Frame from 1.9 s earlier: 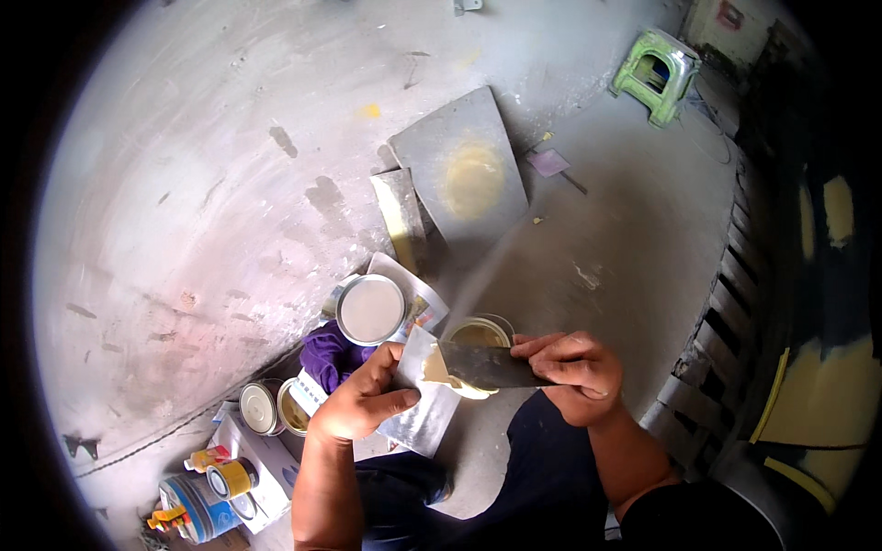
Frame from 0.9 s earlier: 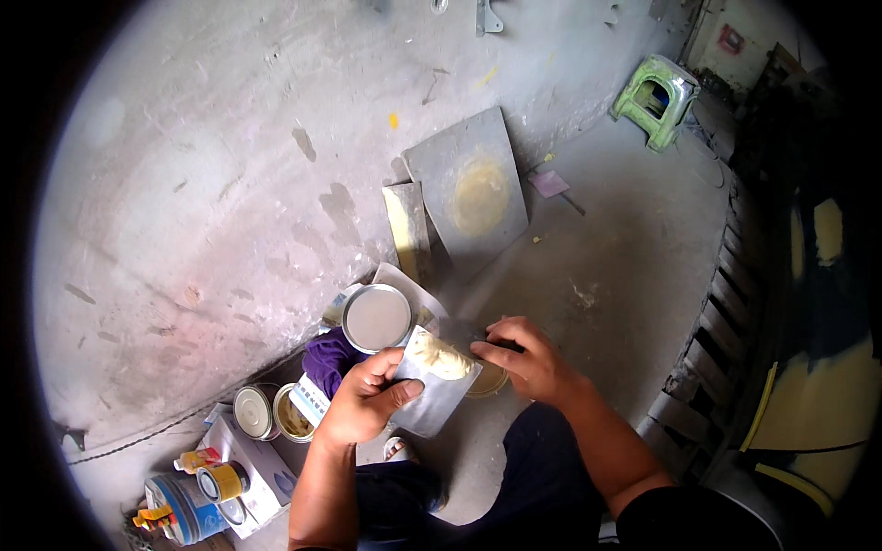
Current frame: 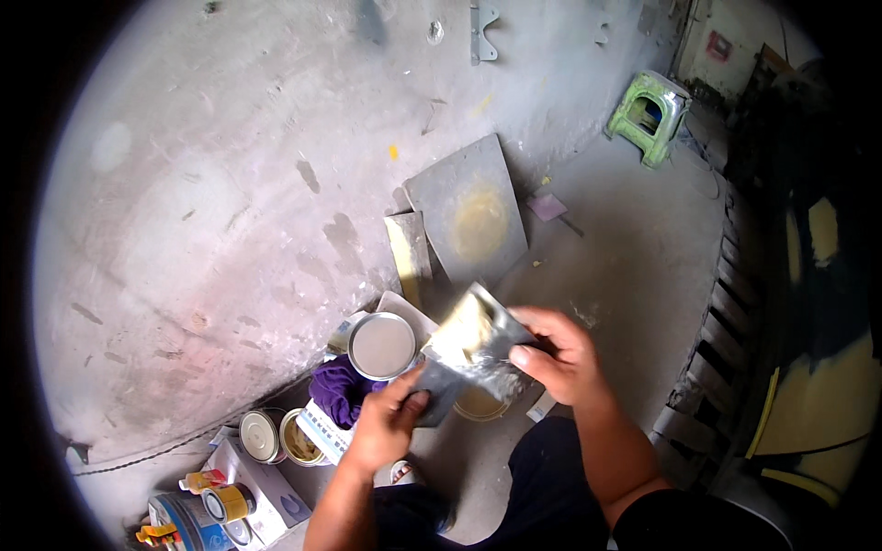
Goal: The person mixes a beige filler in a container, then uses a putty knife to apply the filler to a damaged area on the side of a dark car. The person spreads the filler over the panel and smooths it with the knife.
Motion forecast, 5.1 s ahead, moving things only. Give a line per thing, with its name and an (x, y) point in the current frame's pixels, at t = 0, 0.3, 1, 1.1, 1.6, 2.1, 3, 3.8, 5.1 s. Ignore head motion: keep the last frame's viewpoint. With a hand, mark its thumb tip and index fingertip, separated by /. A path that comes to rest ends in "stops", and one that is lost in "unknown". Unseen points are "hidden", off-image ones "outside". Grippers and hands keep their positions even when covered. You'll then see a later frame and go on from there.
metal mixing plate with beige filler: (441, 375) (425, 407) (426, 368) (437, 368) (413, 354) (396, 356) (418, 369) (435, 397) (331, 399)
flat metal putty scraper: (489, 344) (457, 380) (480, 355) (478, 363) (477, 369) (467, 378) (475, 380) (466, 348) hidden
left hand: (421, 401)/(426, 372) (417, 402)/(424, 377) (420, 380)/(410, 354) (424, 381)/(413, 354) (401, 368)/(392, 341) (385, 367)/(377, 343) (426, 400)/(420, 357) (415, 403)/(424, 374) (316, 397)/(327, 375)
right hand: (515, 360)/(505, 326) (499, 402)/(472, 400) (495, 382)/(483, 350) (487, 392)/(476, 364) (492, 399)/(483, 366) (502, 390)/(482, 369) (484, 375)/(485, 354) (501, 377)/(473, 376) (483, 393)/(481, 390)

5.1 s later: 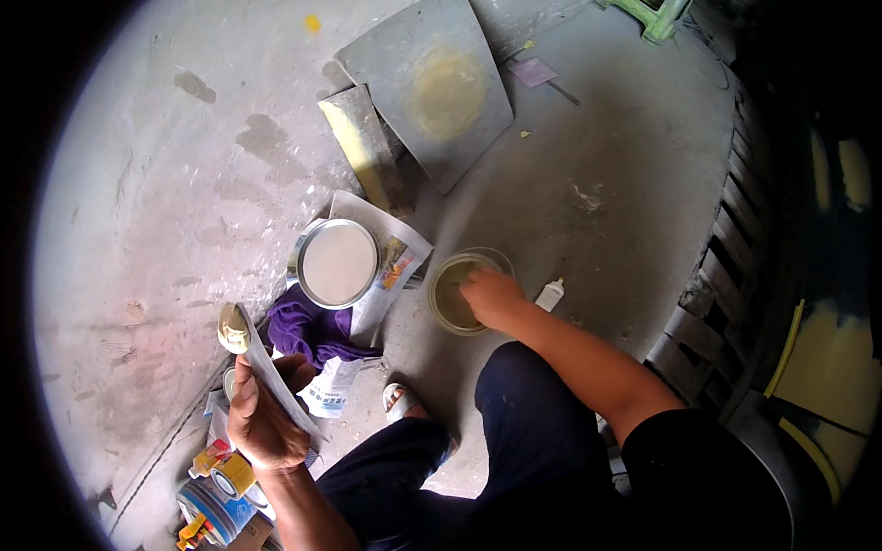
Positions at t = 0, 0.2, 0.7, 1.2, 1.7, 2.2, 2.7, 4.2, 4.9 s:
metal mixing plate with beige filler: (269, 375) (264, 386) (300, 448) (300, 448) (371, 407) (368, 389) (275, 437) (314, 411) (286, 389)
flat metal putty scraper: hidden hidden hidden hidden (480, 300) (438, 334) (287, 317) (257, 354) (234, 341)
round metal can lid: (338, 262) (338, 262) (338, 262) (338, 262) (338, 262) (338, 262) (338, 262) (342, 259) (469, 241)
left hand: (248, 381)/(260, 341) (244, 390)/(256, 354) (280, 449)/(301, 417) (280, 454)/(294, 414) (349, 427)/(354, 384) (347, 416)/(345, 367) (264, 446)/(269, 410) (301, 435)/(292, 397) (281, 412)/(268, 371)
right hand: (476, 299)/(472, 295) (468, 298)/(467, 293) (461, 304)/(462, 300) (471, 301)/(468, 297) (522, 314)/(511, 302) (503, 340)/(477, 333) (325, 382)/(306, 319) (377, 259)/(385, 249) (499, 290)/(485, 279)

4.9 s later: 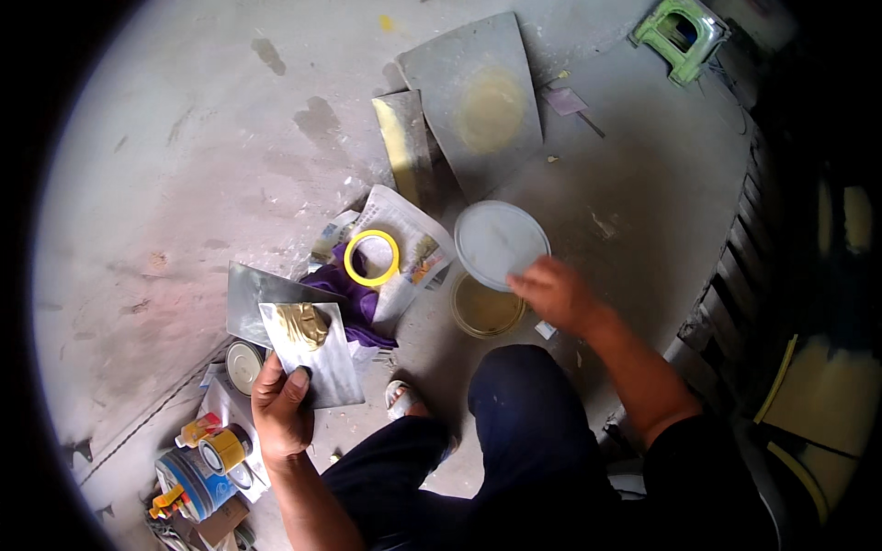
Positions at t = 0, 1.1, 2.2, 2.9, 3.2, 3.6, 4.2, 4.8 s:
metal mixing plate with beige filler: (313, 354) (338, 342) (374, 311) (409, 300) (420, 301) (439, 296) (454, 296) (457, 296)
flat metal putty scraper: (269, 299) (306, 278) (334, 246) (357, 239) (370, 238) (389, 233) (403, 235) (408, 233)
round metal can lid: (502, 245) (490, 299) stops
white hardener tube with orange nozzle: (547, 328) (547, 328) (560, 286) (545, 294) (539, 301) (523, 314) (502, 325) (500, 325)
left hand: (304, 376)/(297, 335) (324, 366)/(317, 327) (365, 329)/(364, 291) (395, 317)/(400, 278) (406, 315)/(412, 279) (426, 312)/(435, 279) (438, 314)/(447, 280) (442, 315)/(452, 283)
right hand: (522, 293)/(512, 281) (513, 303)/(518, 304) (548, 284)/(564, 257) (542, 276)/(537, 257) (537, 285)/(536, 261) (523, 302)/(521, 274) (509, 301)/(491, 289) (505, 300)/(496, 299)

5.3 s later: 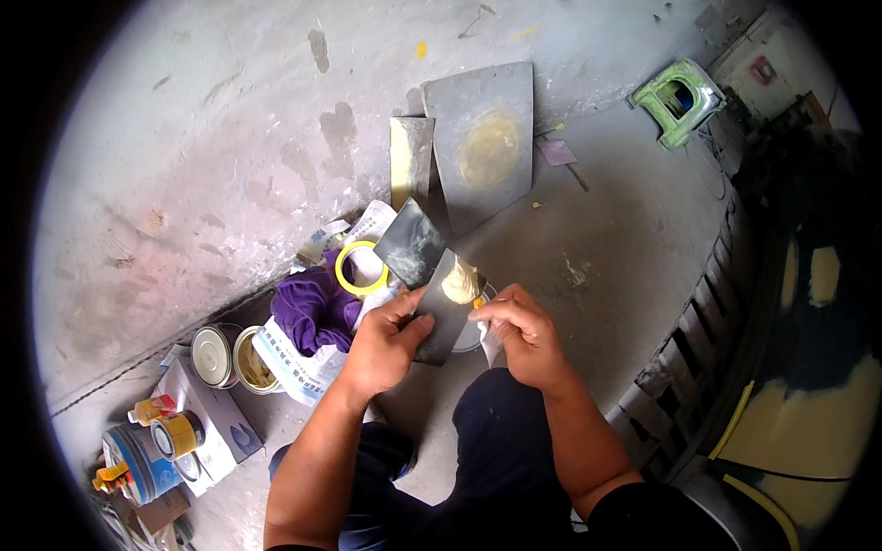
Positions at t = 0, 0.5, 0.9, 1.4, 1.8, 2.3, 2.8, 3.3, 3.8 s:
metal mixing plate with beige filler: (445, 307) (451, 306) (449, 305) (439, 302) (442, 308) (455, 310) (447, 304) (410, 294) (355, 288)
flat metal putty scraper: (411, 245) (416, 245) (416, 243) (398, 242) (414, 242) (430, 246) (427, 242) (367, 229) (315, 232)
white hardener tube with orange nozzle: (489, 335) (492, 334) (488, 327) (500, 320) (502, 332) (498, 336) (507, 335) (500, 295) (459, 318)
left hand: (431, 324)/(442, 293) (436, 322)/(446, 292) (435, 320)/(447, 291) (423, 313)/(434, 286) (428, 324)/(439, 294) (431, 328)/(445, 295) (423, 321)/(437, 290) (391, 306)/(399, 274) (342, 303)/(346, 269)
right hand: (495, 317)/(478, 316) (496, 315)/(486, 321) (496, 313)/(482, 319) (507, 316)/(507, 287) (510, 317)/(494, 313) (508, 325)/(494, 327) (513, 331)/(499, 331) (497, 298)/(502, 288) (460, 350)/(467, 342)

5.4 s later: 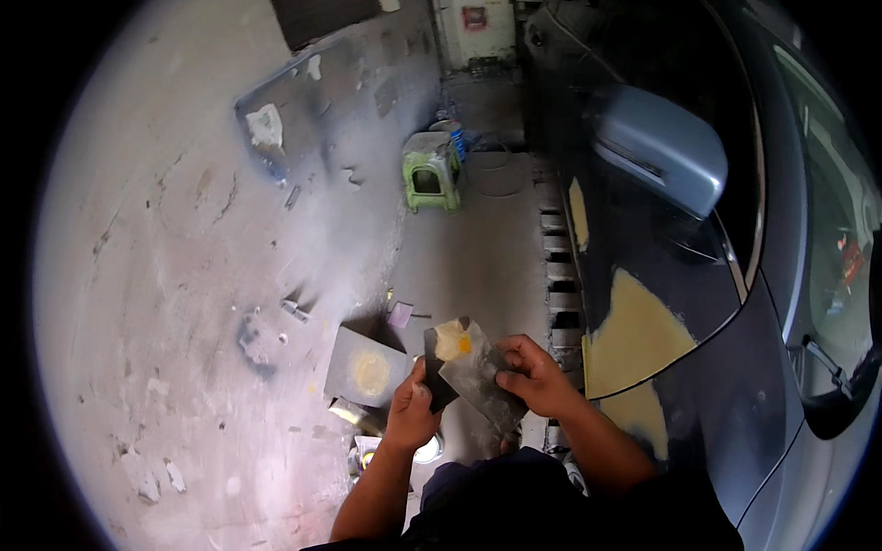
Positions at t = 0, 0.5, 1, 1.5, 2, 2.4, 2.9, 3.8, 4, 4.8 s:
metal mixing plate with beige filler: (441, 365) (438, 397) (408, 346) (418, 292) (417, 211) (396, 186) (421, 147) (457, 108) (471, 106) (495, 131)
flat metal putty scraper: (482, 379) (466, 382) (434, 344) (430, 247) (448, 245) (416, 150) (426, 140) (482, 120) (464, 126) (513, 125)
left hand: (422, 380)/(436, 349) (396, 381)/(448, 374) (394, 353)/(407, 332) (385, 279)/(426, 271) (407, 220)/(412, 214) (381, 174)/(409, 180) (406, 147)/(422, 148) (444, 100)/(466, 108) (455, 102)/(476, 110) (490, 118)/(508, 135)
right hand: (498, 379)/(492, 348) (488, 404)/(451, 388) (463, 373)/(439, 350) (469, 268)/(434, 255) (458, 241)/(453, 223) (422, 164)/(408, 147) (434, 153)/(426, 138) (482, 126)/(488, 117) (468, 125)/(480, 121) (493, 143)/(504, 127)

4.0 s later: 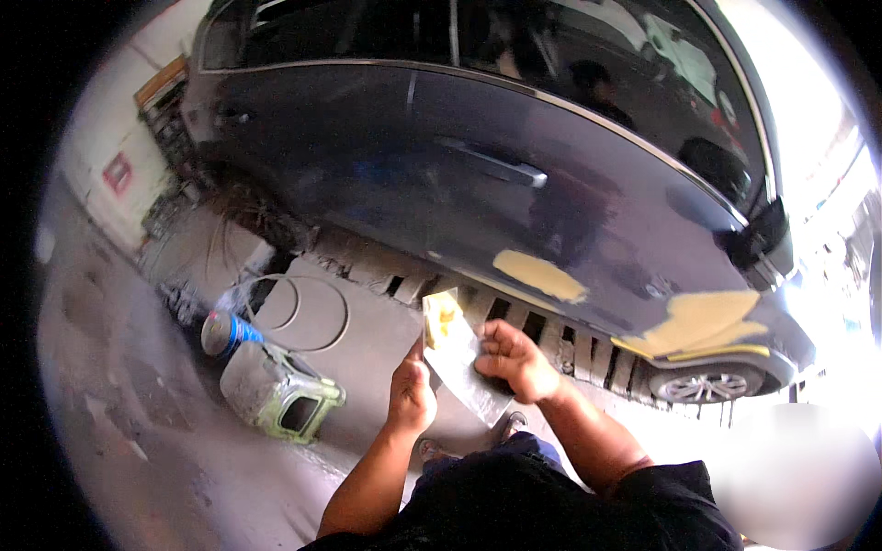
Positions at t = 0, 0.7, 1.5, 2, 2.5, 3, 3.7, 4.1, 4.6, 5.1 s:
metal mixing plate with beige filler: (442, 335) (568, 335) (567, 356) (592, 338) (585, 356) (567, 313) (575, 325) (578, 360) (571, 339) (594, 351)
flat metal putty scraper: (469, 375) (604, 305) (607, 320) (601, 373) (625, 328) (593, 329) (591, 400) (656, 364) (648, 355) (633, 387)
left hand: (416, 363)/(435, 326) (551, 328)/(572, 317) (544, 316)/(586, 333) (578, 343)/(589, 324) (562, 325)/(595, 338) (550, 314)/(570, 307) (557, 314)/(587, 312) (565, 340)/(585, 348) (547, 313)/(582, 322) (575, 329)/(600, 326)
right hand: (479, 366)/(470, 337) (609, 355)/(608, 322) (627, 363)/(619, 336) (614, 362)/(616, 335) (626, 364)/(623, 337) (602, 365)/(599, 334) (606, 395)/(613, 365) (654, 380)/(663, 350) (653, 385)/(662, 357) (645, 395)/(649, 370)

